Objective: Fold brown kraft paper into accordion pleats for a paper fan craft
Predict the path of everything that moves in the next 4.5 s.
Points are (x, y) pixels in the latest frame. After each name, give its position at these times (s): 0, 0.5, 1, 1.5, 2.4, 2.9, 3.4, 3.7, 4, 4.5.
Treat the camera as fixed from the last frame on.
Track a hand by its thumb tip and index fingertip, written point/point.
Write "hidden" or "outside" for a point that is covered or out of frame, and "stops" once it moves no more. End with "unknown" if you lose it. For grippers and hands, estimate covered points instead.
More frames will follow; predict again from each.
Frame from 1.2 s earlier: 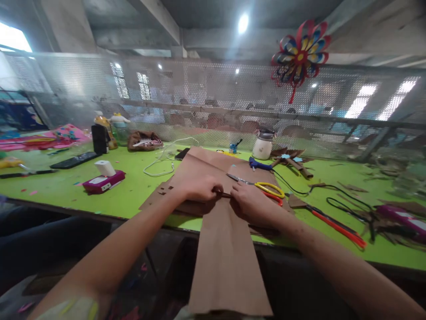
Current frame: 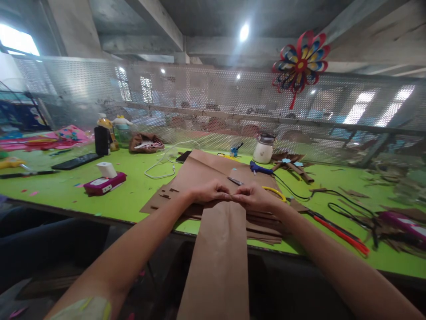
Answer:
long brown kraft paper strip: (220, 255) (220, 256) (222, 249) (220, 248) (226, 250) (227, 244) (204, 242) (211, 246) (214, 250) (222, 244)
left hand: (233, 199)/(231, 203) (233, 197)/(226, 203) (225, 193)/(219, 199) (230, 195)/(232, 198) (226, 193)/(216, 199) (228, 189)/(219, 197) (221, 172)/(225, 175) (226, 182)/(228, 187) (227, 196)/(226, 198) (224, 197)/(224, 196)
right hand: (234, 198)/(237, 204) (234, 200)/(231, 203) (238, 196)/(240, 203) (236, 196)/(238, 201) (240, 195)/(246, 203) (242, 194)/(230, 181) (236, 195)/(233, 200) (232, 197)/(233, 202) (228, 196)/(229, 200) (229, 197)/(229, 200)

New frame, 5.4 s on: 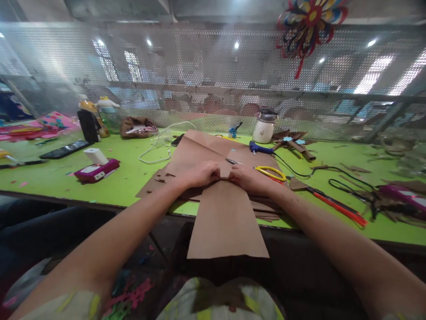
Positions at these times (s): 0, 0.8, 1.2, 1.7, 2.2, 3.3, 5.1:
long brown kraft paper strip: (226, 218) (226, 219) (225, 220) (226, 223) (235, 224) (233, 229) (218, 193)
left hand: (218, 177)/(218, 179) (215, 180)/(214, 181) (214, 181)/(211, 184) (222, 169)/(213, 177) (224, 175)/(215, 181) (226, 176)/(214, 182) (212, 152)/(217, 156)

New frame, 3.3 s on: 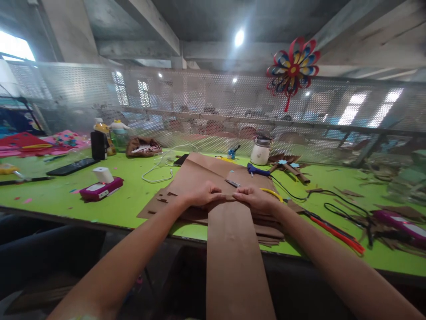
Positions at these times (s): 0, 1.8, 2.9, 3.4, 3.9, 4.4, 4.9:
long brown kraft paper strip: (234, 253) (219, 214) (226, 239) (229, 231) (231, 243) stops
left hand: (228, 197)/(216, 203) (215, 174)/(219, 178) (222, 199)/(222, 199) (215, 198)/(218, 199) (210, 199)/(218, 200) (212, 201)/(216, 203) (212, 202)/(215, 203)

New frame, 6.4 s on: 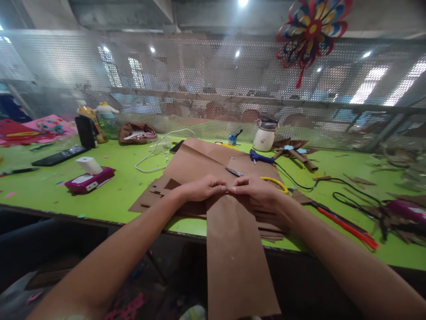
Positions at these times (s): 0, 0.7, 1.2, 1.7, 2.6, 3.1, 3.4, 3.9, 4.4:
long brown kraft paper strip: (237, 249) (244, 246) (249, 240) (247, 231) (279, 233) (224, 242) (227, 241) (239, 236) (235, 236)
left hand: (228, 189)/(224, 197) (228, 190)/(223, 199) (226, 187)/(217, 199) (224, 181)/(214, 192) (220, 177)/(223, 178) (224, 189)/(222, 190) (221, 191)/(222, 190) (225, 193)/(223, 190) (223, 191)/(220, 193)
right hand: (231, 191)/(233, 194) (236, 188)/(239, 189) (240, 182)/(244, 183) (245, 175)/(242, 176) (234, 185)/(230, 186) (228, 189)/(229, 192) (230, 192)/(229, 195) stops

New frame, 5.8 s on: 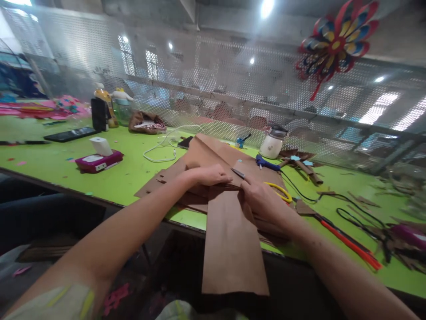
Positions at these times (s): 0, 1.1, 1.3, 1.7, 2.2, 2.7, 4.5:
long brown kraft paper strip: (232, 239) (238, 246) (234, 250) (249, 252) (243, 251) (246, 243) (211, 232)
left hand: (235, 181)/(220, 187) (232, 196)/(226, 199) (235, 196)/(230, 200) (235, 199)/(229, 202) (234, 199)/(231, 203) (233, 192)/(226, 199) (229, 168)/(233, 173)
right hand: (247, 197)/(243, 195) (243, 192)/(238, 187) (240, 190)/(239, 195) (239, 190)/(243, 195) (239, 196)/(239, 204) (244, 189)/(246, 196) (246, 190)/(242, 196)

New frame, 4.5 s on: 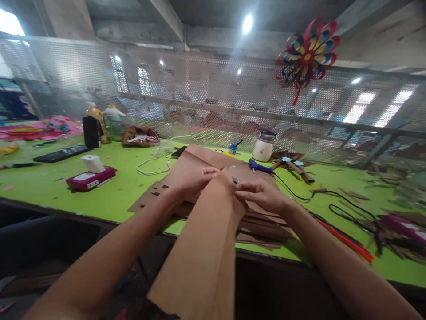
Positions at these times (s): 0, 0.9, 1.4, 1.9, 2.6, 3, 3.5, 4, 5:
long brown kraft paper strip: (206, 242) (222, 241) (226, 236) (226, 227) (230, 243) (236, 248) (236, 245) (229, 242) (228, 238)
left hand: (220, 176)/(226, 180) (227, 200)/(222, 202) (222, 197)/(221, 198) (214, 198)/(218, 201) (215, 205)/(218, 207) (221, 192)/(219, 198) (229, 190)/(226, 198) (230, 191)/(230, 197) (226, 189)/(217, 197)
right hand: (238, 196)/(236, 202) (230, 202)/(230, 204) (234, 203)/(236, 205) (237, 206)/(238, 206) (239, 209)/(240, 209) (242, 207)/(243, 208) (243, 196)/(240, 197) (234, 190)/(233, 197) (240, 190)/(243, 197)

